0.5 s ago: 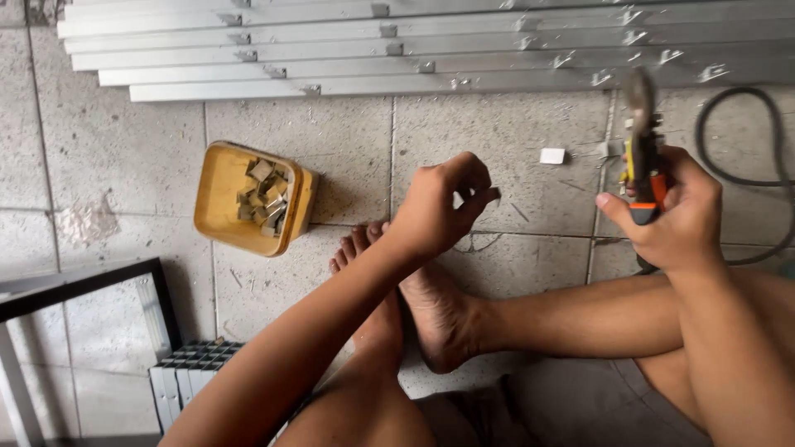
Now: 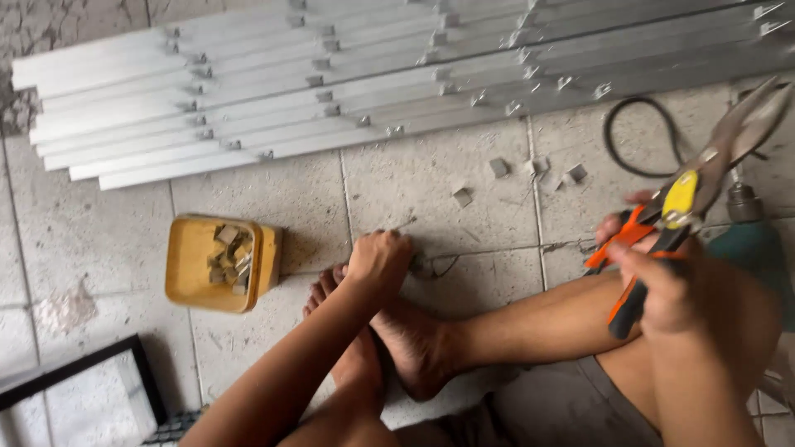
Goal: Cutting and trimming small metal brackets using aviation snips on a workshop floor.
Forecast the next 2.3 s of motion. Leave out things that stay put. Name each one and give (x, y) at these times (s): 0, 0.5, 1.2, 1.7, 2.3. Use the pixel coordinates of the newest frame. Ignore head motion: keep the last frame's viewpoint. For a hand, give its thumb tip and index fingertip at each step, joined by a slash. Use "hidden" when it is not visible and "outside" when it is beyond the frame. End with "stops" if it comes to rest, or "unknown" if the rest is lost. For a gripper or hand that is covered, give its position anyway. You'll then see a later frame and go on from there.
orange-handled aviation snips: (681, 205) (606, 201) (559, 230) (471, 200) (430, 237)
small metal bracket: (462, 196) (500, 168) hidden hidden hidden
left hand: (397, 249)/(398, 255) (481, 196)/(480, 192) (220, 248)/(222, 244) (230, 259)/(226, 250) (355, 229)/(345, 221)
right hand: (624, 252)/(633, 196) (567, 239)/(581, 200) (543, 255)/(537, 217) (464, 249)/(459, 195) (446, 272)/(425, 215)

